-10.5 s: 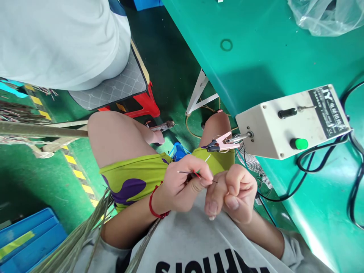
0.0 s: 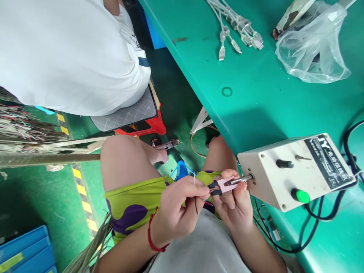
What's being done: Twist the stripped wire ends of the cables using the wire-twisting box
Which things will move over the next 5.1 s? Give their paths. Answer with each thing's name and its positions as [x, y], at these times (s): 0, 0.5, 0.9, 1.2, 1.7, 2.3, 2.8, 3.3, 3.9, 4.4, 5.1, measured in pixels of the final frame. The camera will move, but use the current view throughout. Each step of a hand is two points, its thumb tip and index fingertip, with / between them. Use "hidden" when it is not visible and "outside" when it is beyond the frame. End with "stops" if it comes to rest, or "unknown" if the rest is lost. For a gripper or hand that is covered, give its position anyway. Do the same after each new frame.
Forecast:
grey cable with stripped coloured wire ends: [196, 198] [197, 199] [195, 196] [192, 196] [188, 198] [194, 200] [197, 197] [198, 199] [182, 205] [189, 204] [192, 198]
left hand: [201, 193]/[209, 196] [202, 193]/[208, 196] [202, 195]/[203, 196] [199, 197]/[200, 197] [194, 199]/[195, 197] [199, 200]/[200, 198] [201, 195]/[203, 193] [201, 200]/[203, 199] [188, 205]/[189, 205] [194, 199]/[196, 203] [199, 194]/[202, 198]
right hand: [242, 179]/[223, 175] [247, 190]/[219, 168] [237, 203]/[220, 195] [234, 196]/[216, 197] [233, 193]/[221, 176] [244, 186]/[215, 172] [240, 183]/[218, 176] [224, 211]/[209, 178] [219, 217]/[206, 202] [232, 196]/[214, 169] [239, 181]/[218, 175]

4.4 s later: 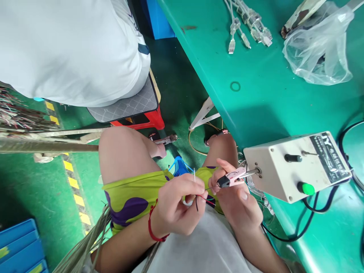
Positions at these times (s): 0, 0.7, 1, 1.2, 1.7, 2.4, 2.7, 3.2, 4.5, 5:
grey cable with stripped coloured wire ends: [197, 196] [202, 190] [204, 188] [206, 189] [206, 190] [219, 235] [225, 240] [213, 221] [203, 181] [205, 180]
left hand: [201, 191]/[206, 194] [207, 186]/[212, 189] [209, 185]/[214, 188] [209, 187]/[215, 189] [209, 188]/[214, 191] [222, 229]/[229, 237] [240, 262]/[240, 250] [224, 224]/[225, 231] [213, 184]/[212, 186] [215, 181]/[212, 185]
right hand: [240, 188]/[220, 163] [248, 174]/[225, 168] [248, 173]/[226, 169] [248, 174]/[225, 169] [228, 201]/[209, 172] [232, 228]/[227, 223] [239, 230]/[230, 228] [236, 193]/[227, 209] [246, 172]/[225, 167] [244, 173]/[222, 171]

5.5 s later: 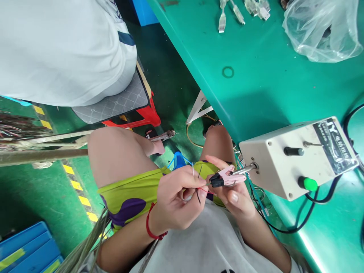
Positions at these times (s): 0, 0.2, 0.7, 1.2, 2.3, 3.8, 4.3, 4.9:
grey cable with stripped coloured wire ends: [197, 188] [193, 188] [185, 190] [191, 192] [188, 195] [197, 189] [197, 190] [216, 211]
left hand: [206, 187]/[206, 190] [203, 186]/[203, 190] [195, 185]/[196, 190] [201, 189]/[201, 192] [196, 188]/[198, 191] [205, 184]/[206, 188] [204, 186]/[206, 190] [222, 209]/[221, 218]
right hand: [227, 190]/[206, 159] [225, 188]/[210, 162] [237, 193]/[219, 169] [245, 178]/[218, 160] [225, 193]/[207, 166] [242, 169]/[216, 168] [228, 191]/[202, 166] [227, 218]/[226, 207]

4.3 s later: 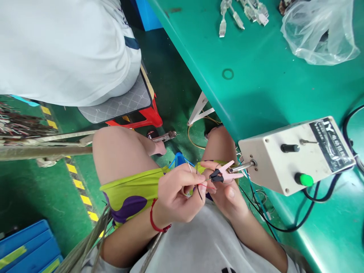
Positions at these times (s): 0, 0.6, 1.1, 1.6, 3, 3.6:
grey cable with stripped coloured wire ends: [197, 185] [215, 207] [214, 219] [196, 202] [197, 181] [198, 181]
left hand: [204, 182]/[206, 185] [221, 205]/[220, 213] [222, 222]/[223, 230] [205, 201]/[207, 204] [209, 179]/[206, 183] [209, 180]/[206, 186]
right hand: [227, 187]/[202, 164] [226, 214]/[225, 203] [223, 201]/[220, 202] [243, 174]/[220, 152] [248, 168]/[221, 164] [249, 171]/[215, 161]

